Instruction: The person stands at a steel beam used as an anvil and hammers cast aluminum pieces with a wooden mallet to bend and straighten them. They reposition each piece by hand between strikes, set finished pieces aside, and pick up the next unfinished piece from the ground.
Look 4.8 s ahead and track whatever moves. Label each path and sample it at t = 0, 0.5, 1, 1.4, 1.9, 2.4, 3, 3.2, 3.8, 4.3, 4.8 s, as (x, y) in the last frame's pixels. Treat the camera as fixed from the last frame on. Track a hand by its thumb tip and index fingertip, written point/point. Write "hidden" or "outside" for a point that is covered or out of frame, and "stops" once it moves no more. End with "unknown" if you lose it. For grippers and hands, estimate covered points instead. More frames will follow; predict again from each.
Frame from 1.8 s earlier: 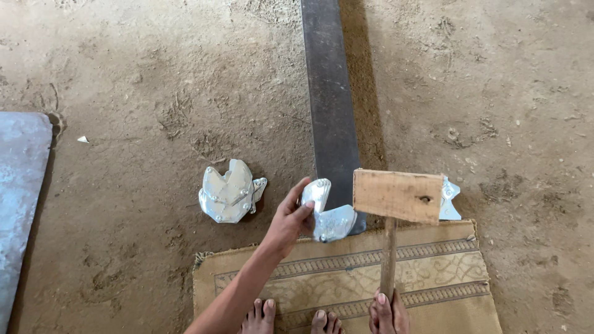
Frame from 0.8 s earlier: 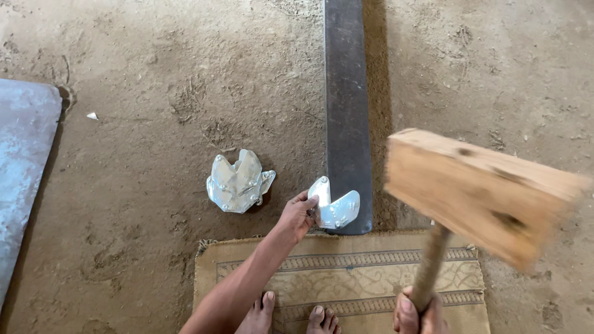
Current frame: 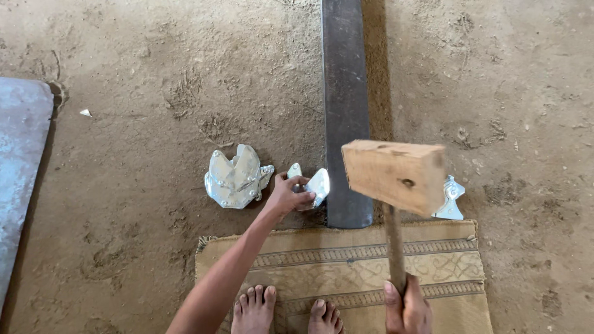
wooden mallet: (393, 190) (438, 192) (442, 194) (340, 183) (380, 188) (427, 211) (384, 175) (391, 181) (383, 193) (368, 183) (419, 196)
right hand: (390, 284)/(395, 280) (399, 290)/(403, 285) (404, 293)/(412, 285) (371, 268)/(379, 268) (383, 269)/(392, 264) (387, 269)/(391, 268) (387, 260)/(395, 259) (397, 272)/(401, 271) (377, 264)/(386, 266) (380, 261)/(389, 259) (387, 258)/(394, 259)

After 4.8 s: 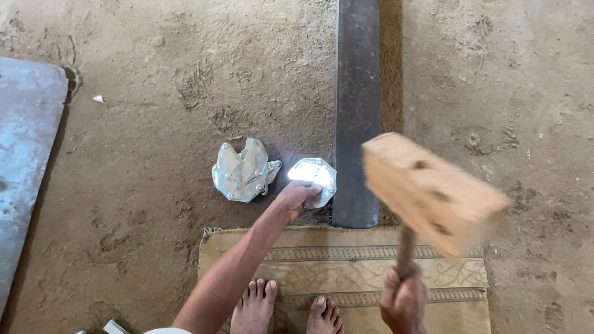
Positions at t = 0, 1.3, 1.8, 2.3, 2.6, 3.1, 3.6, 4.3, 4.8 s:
wooden mallet: (427, 199) (357, 196) (361, 205) (410, 266) (415, 263) stops
steel beam: (357, 111) (357, 111) (357, 111) (357, 111) (355, 110) (341, 108) (325, 104) (333, 121) (335, 117)
V-shaped aluminum piece: (314, 179) (309, 183) (307, 190) (238, 173) stops
left hand: (321, 187)/(322, 190) (319, 188)/(323, 181) (315, 195)/(315, 190) (231, 165)/(235, 157) (383, 200)/(386, 192) (370, 217)/(358, 209) (301, 208)/(304, 206) (311, 232)/(316, 252) (229, 194)/(227, 166)
right hand: (390, 260)/(397, 261) (376, 272)/(387, 273) (380, 289)/(391, 284) (407, 318)/(413, 315) (355, 233)/(361, 237) (332, 237)/(342, 241) (326, 216)/(340, 208) (339, 227)/(351, 225) (339, 283)/(345, 278)

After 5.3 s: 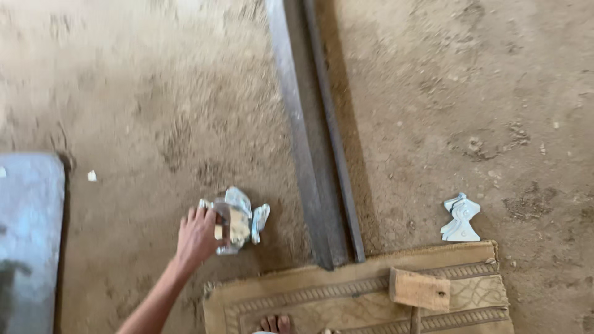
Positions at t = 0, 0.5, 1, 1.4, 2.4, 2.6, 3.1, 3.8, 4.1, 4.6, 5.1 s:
wooden mallet: (420, 293) (417, 295) (481, 312) (363, 208) (367, 225) (389, 226) (423, 224) (373, 216) (398, 221) (397, 207) (519, 321)
V-shaped aluminum piece: (223, 225) (297, 207) (321, 198) (321, 198) (321, 195) (324, 195) (323, 196) (321, 200) stops
left hand: (226, 240)/(216, 219) (277, 199)/(267, 200) (308, 185)/(308, 180) (311, 183)/(310, 178) (311, 182)/(312, 177) (311, 182)/(312, 176) (312, 183)/(308, 180) (312, 187)/(308, 184) (314, 196)/(296, 184) (319, 212)/(312, 201) (319, 211)/(314, 205)

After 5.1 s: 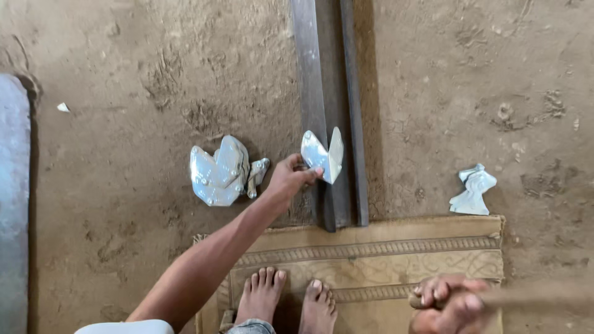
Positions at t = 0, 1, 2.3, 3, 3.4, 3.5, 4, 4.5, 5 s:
wooden mallet: (529, 299) (413, 213) (403, 216) (401, 212) (401, 212) (401, 212) (401, 212) (545, 280) (402, 151)
V-shaped aluminum piece: (324, 160) (338, 199) (320, 191) (350, 251) (393, 151) (398, 134) (393, 135) stops
V-shaped aluminum piece: (216, 169) (216, 169) (216, 169) (216, 169) (219, 171) (211, 165) (226, 175) (326, 159) (328, 158)
left hand: (321, 170)/(315, 163) (330, 175)/(359, 160) (325, 170)/(322, 163) (351, 218)/(341, 187) (255, 178)/(247, 138) (220, 180)/(214, 135) (220, 175)/(220, 153) (311, 142)/(312, 135) (314, 142)/(312, 132)
right hand: (444, 294)/(440, 276) (378, 296)/(386, 291) (366, 285)/(386, 280) (344, 211)/(371, 182) (376, 161)/(398, 145) (387, 142)/(407, 129) (382, 224)/(413, 221) (555, 304)/(553, 290) (376, 264)/(378, 261)

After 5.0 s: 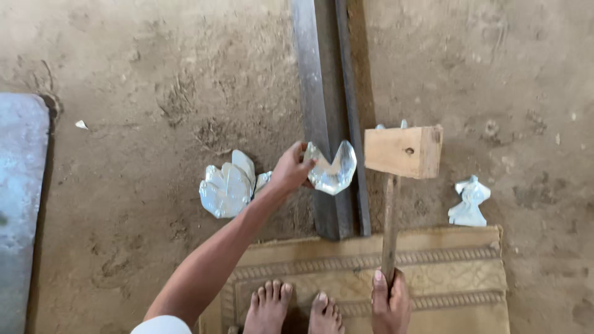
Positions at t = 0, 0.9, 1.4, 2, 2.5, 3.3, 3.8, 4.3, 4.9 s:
wooden mallet: (400, 164) (403, 204) (548, 277) (398, 196) (411, 242) (408, 241) (413, 243) stops
V-shaped aluminum piece: (330, 173) (331, 170) (330, 171) (330, 170) (290, 197) (290, 197) (290, 197) (289, 186) (352, 191)
right hand: (381, 277)/(381, 275) (387, 321)/(389, 318) outside/(397, 326) (377, 294)/(385, 295) (371, 303)/(368, 307) (378, 310)/(372, 313) (314, 225)/(326, 207) (287, 215)/(291, 191) (359, 201)/(368, 179)

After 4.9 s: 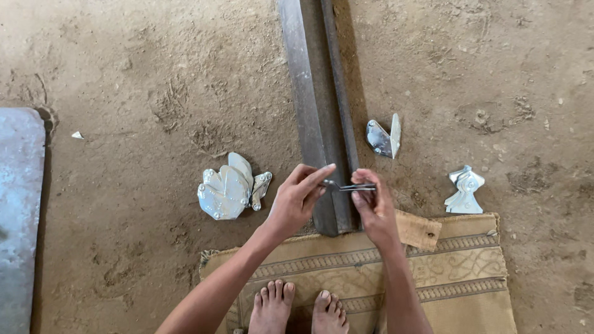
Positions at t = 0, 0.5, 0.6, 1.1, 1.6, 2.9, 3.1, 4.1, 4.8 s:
wooden mallet: (416, 233) (416, 233) (416, 233) (419, 208) (363, 183) (492, 155) (384, 183) (531, 191) (391, 207)
V-shaped aluminum piece: (348, 186) (324, 172) (324, 171) (324, 166) (320, 167) (321, 169) (321, 169) (327, 184) (326, 186)
left hand: (321, 190)/(330, 163) (313, 173)/(310, 162) (315, 174)/(308, 158) (319, 172)/(304, 152) (319, 176)/(303, 156) (319, 179)/(304, 154) (319, 179)/(302, 153) (318, 177)/(315, 168) (321, 177)/(316, 170)
right hand: (356, 196)/(363, 174) (370, 234)/(383, 223) (372, 276)/(397, 263) (393, 304)/(400, 293) (377, 278)/(379, 273) (419, 263)/(409, 266) (381, 282)/(391, 270) (436, 296)/(429, 298) (371, 294)/(383, 287)

